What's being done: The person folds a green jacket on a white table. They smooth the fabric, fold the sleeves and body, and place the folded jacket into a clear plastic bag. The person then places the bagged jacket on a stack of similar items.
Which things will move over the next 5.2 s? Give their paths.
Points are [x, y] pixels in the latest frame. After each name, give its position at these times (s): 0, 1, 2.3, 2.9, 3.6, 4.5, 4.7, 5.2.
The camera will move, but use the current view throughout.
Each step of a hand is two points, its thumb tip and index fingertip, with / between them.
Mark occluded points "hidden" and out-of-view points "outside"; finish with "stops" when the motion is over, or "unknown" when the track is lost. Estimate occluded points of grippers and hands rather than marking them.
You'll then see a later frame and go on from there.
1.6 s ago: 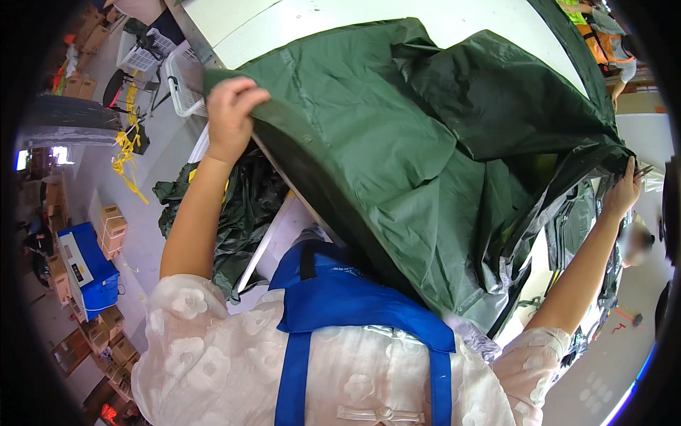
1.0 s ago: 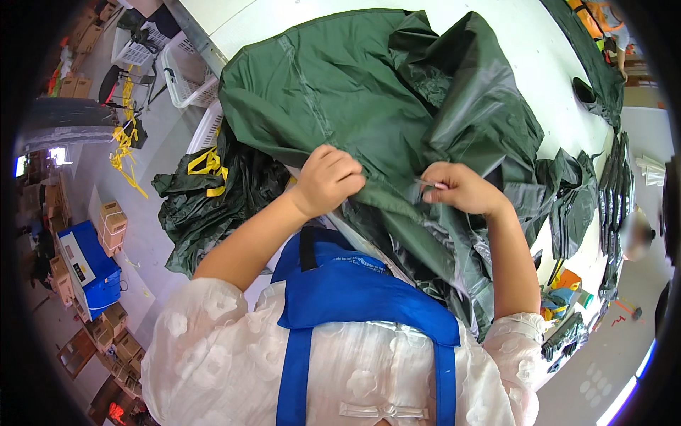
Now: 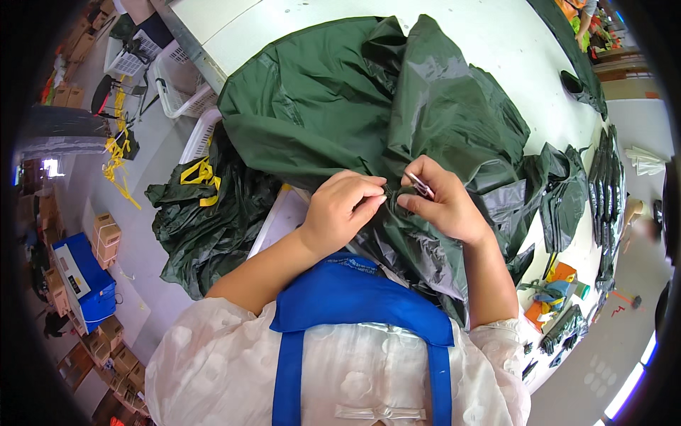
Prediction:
dark green rain jacket: [383, 144] [432, 170] [427, 174] [451, 202] [421, 195] [420, 191] [419, 192] [428, 197]
left hand: [378, 198]/[377, 194] [374, 204]/[364, 190] [350, 162]/[390, 119] [390, 98]/[395, 85] [286, 60]/[271, 42] [437, 245]/[437, 239] [436, 244]/[435, 238] [375, 187]/[380, 181]
right hand: [402, 200]/[408, 188] [503, 206]/[506, 198] [398, 194]/[391, 193] [456, 244]/[457, 247] [474, 296]/[477, 292] [468, 283]/[472, 291] [467, 282]/[472, 291] [495, 284]/[502, 284]

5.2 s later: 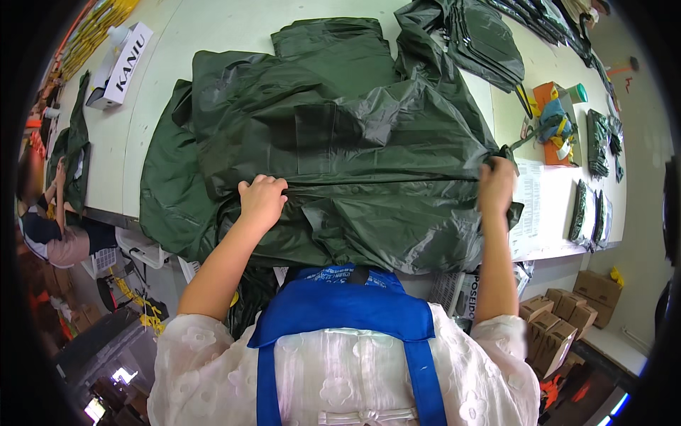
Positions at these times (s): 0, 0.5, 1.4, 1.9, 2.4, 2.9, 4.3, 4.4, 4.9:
dark green rain jacket: [330, 165] [310, 165] [281, 162] [240, 190] [243, 172] [233, 177] [218, 198] [227, 194] [280, 165]
left hand: [286, 198]/[285, 191] [270, 185]/[267, 182] [224, 202]/[225, 199] [211, 239]/[209, 235] [206, 186]/[199, 166] [195, 207]/[201, 192] [206, 238]/[198, 243] [211, 239]/[203, 243] [171, 182]/[160, 167]
right hand: [477, 171]/[484, 164] [352, 188]/[353, 184] [364, 184]/[367, 179] [228, 243]/[208, 233] [238, 252]/[229, 249] [241, 240]/[224, 236] [216, 236]/[215, 229] [220, 238]/[221, 230] [443, 70]/[463, 64]

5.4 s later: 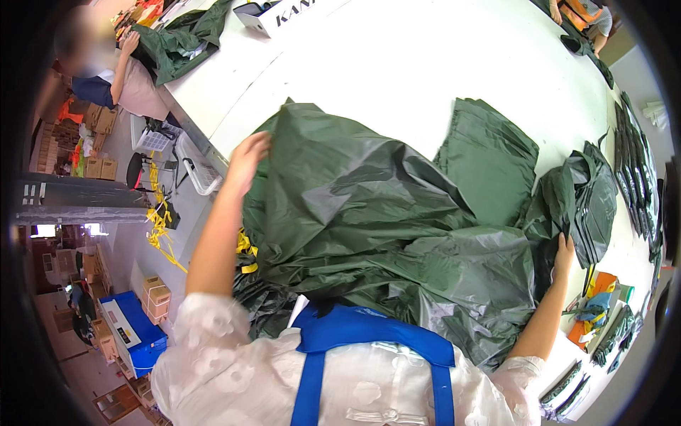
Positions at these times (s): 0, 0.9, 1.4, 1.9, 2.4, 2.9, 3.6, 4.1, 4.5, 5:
dark green rain jacket: [383, 229] [363, 223] [354, 194] [365, 222] [349, 224] [270, 353] [463, 110] [479, 62] [424, 169] [433, 202]
left hand: [264, 149]/[270, 144] [304, 147]/[294, 146] [186, 34]/[214, 30] [238, 99]/[253, 93] [202, 102]/[212, 102] [109, 65]/[116, 60] outside [153, 38]/[160, 34] [192, 103]/[188, 100] [405, 348]/[432, 340]
right hand: [562, 233]/[562, 229] [552, 255]/[553, 253] [624, 313]/[623, 306] [607, 338]/[608, 333] [598, 335]/[597, 329] unknown

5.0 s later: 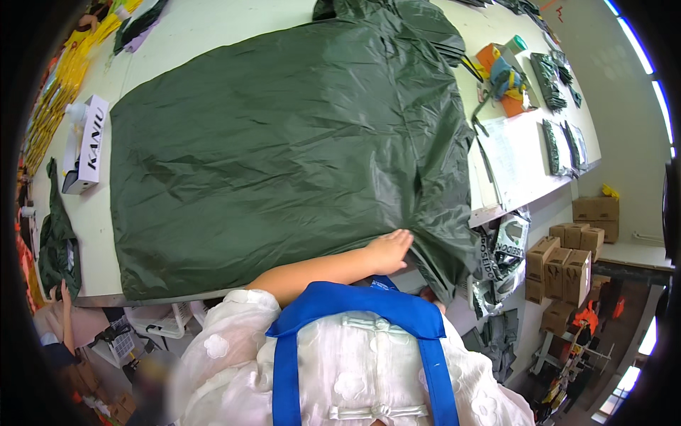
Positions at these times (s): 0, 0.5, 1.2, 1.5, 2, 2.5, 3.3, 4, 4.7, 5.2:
dark green rain jacket: [298, 154] [308, 149] [328, 140] [318, 152] [312, 157] [280, 182] [243, 200] [266, 182] [254, 186] [252, 176]
left hand: [398, 262]/[408, 235] [392, 243]/[379, 252] [371, 257]/[362, 245] [386, 266]/[379, 266] [400, 268]/[398, 269] [218, 240]/[208, 236] [282, 242]/[282, 207] [217, 263]/[213, 246] [189, 233]/[181, 235] [194, 243]/[186, 245]
right hand: [455, 278]/[451, 271] [421, 138]/[420, 122] [476, 76]/[474, 77] [469, 107]/[476, 99] [471, 137]/[469, 138] [342, 204]/[334, 189] [320, 185]/[303, 180] [362, 224]/[361, 194] [381, 217]/[380, 192] unknown

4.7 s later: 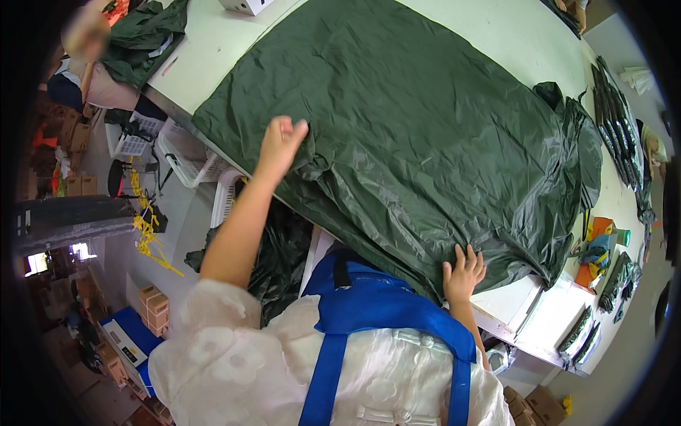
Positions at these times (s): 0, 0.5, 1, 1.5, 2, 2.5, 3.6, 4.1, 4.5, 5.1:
dark green rain jacket: [394, 149] [398, 140] [405, 121] [391, 146] [386, 142] [392, 128] [441, 182] [458, 185] [483, 183] [474, 182]
left hand: [307, 127]/[296, 121] [301, 139]/[289, 132] [309, 139]/[304, 120] [251, 158]/[229, 157] [235, 154]/[232, 156] [228, 94]/[230, 87] [360, 192]/[374, 169] [532, 140]/[513, 119] [538, 131]/[544, 144] [482, 162]/[495, 143]

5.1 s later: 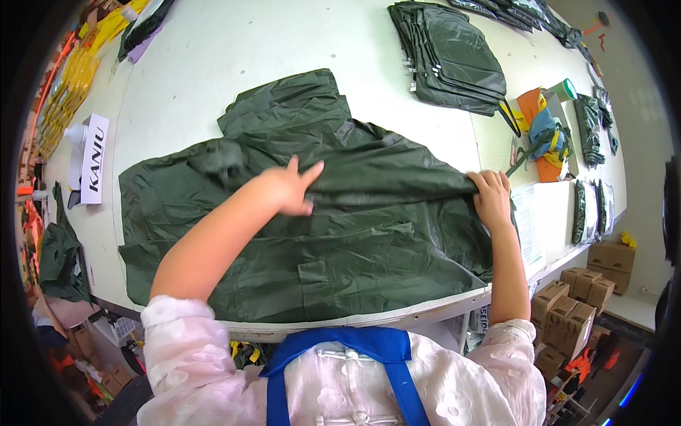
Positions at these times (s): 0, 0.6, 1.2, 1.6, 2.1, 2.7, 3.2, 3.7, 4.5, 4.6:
dark green rain jacket: [319, 224] [334, 219] [254, 233] [228, 256] [229, 264] [249, 254] [265, 230] [268, 232] [259, 222] [262, 226]
left hand: [311, 200]/[316, 158] [387, 112]/[375, 112] [234, 242]/[216, 213] [236, 267]/[249, 268] [244, 281]/[234, 263] [205, 250]/[188, 235] [242, 239]/[232, 234] [236, 195]/[224, 200] [181, 196]/[184, 184] [180, 206]/[186, 193]
right hand: [477, 193]/[472, 171] [472, 209]/[468, 203] [268, 249]/[271, 218] [285, 253]/[285, 248] [314, 236]/[318, 229] [291, 242]/[285, 217] [386, 130]/[388, 126] [376, 143]/[390, 139] [388, 104]/[396, 107] [386, 104]/[395, 108]

